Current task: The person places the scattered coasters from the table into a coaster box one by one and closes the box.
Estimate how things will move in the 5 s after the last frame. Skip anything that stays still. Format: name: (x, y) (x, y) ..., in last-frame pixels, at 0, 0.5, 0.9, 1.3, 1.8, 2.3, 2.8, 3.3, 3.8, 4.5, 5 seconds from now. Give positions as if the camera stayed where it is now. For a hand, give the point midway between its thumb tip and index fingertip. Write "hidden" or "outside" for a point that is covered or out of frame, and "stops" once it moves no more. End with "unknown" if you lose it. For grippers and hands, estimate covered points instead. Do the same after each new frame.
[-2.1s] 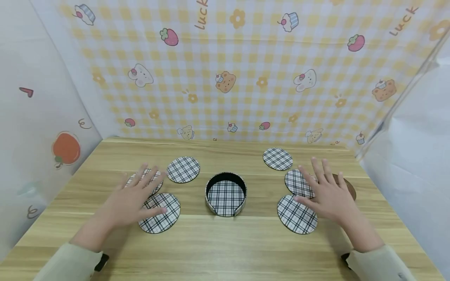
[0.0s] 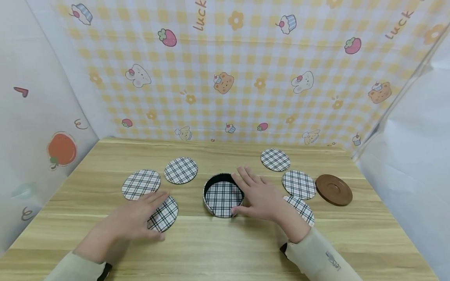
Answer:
round plaid coaster: (158, 213) (158, 213) (159, 214) (159, 214) (162, 214) (173, 210) (186, 204) (203, 196) (215, 193) (224, 192) (227, 191)
left hand: (164, 216) (161, 215) (161, 216) (162, 218) (165, 216) (175, 213) (188, 205) (205, 198) (217, 195) (225, 194) (229, 194)

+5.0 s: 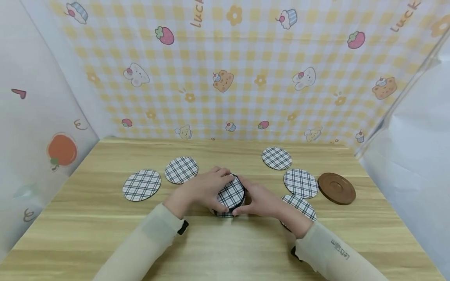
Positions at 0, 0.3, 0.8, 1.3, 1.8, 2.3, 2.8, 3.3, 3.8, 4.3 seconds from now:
round plaid coaster: (181, 170) (181, 170) (181, 170) (181, 170) (181, 170) (183, 171) (182, 171) (182, 173) (181, 178) (183, 183)
left hand: (229, 194) (230, 196) (220, 189) (188, 178) (180, 170) (181, 170) (180, 171) (181, 174) (179, 179) (181, 185)

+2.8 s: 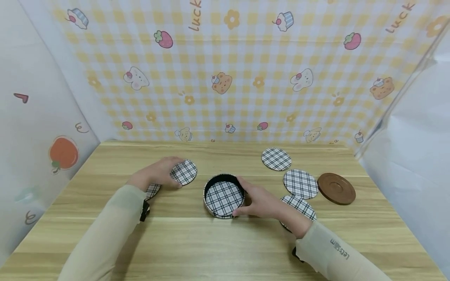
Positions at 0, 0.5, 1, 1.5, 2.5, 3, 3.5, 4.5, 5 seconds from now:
round plaid coaster: (181, 173) (182, 175) (181, 179) (183, 184) (188, 184) (199, 187) (211, 187) (226, 192) (226, 193)
left hand: (180, 173) (181, 176) (179, 181) (181, 186) (186, 187) (196, 189) (209, 190) (223, 195) (225, 196)

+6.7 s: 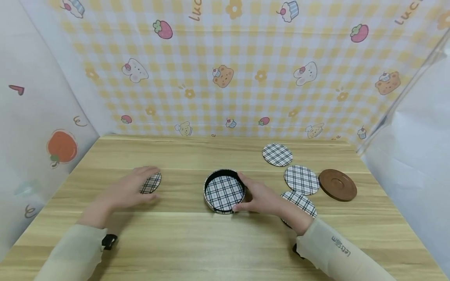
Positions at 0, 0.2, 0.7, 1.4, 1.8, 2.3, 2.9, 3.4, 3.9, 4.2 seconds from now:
round plaid coaster: (143, 181) (143, 181) (143, 180) (143, 181) (144, 182) (144, 187) (149, 190) (156, 191) (165, 190) (170, 190)
left hand: (156, 183) (149, 182) (141, 181) (141, 183) (141, 185) (141, 188) (146, 190) (154, 193) (162, 193) (167, 193)

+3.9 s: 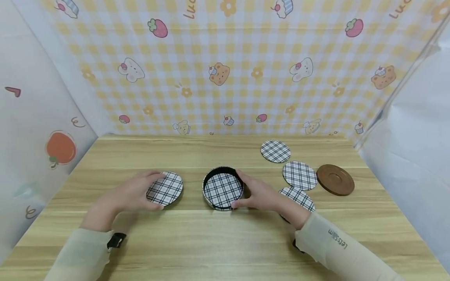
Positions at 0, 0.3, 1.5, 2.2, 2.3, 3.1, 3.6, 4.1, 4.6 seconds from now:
round plaid coaster: (164, 189) (168, 189) (190, 188) (211, 186) (216, 186) (224, 184) (225, 184) (223, 190) (223, 190)
left hand: (161, 192) (165, 192) (186, 192) (208, 189) (212, 189) (220, 187) (222, 187) (220, 186) (216, 186)

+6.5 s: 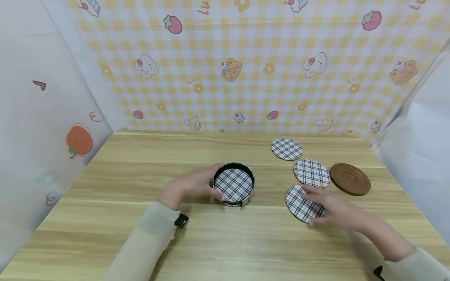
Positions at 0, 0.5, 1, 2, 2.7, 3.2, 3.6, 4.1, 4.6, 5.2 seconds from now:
round plaid coaster: (307, 204) (306, 205) (303, 207) (291, 200) (263, 192) (245, 186) (237, 182) (233, 182) stops
right hand: (302, 210) (301, 215) (300, 217) (288, 209) (260, 201) (243, 193) (234, 189) (231, 189) (229, 190) (235, 187)

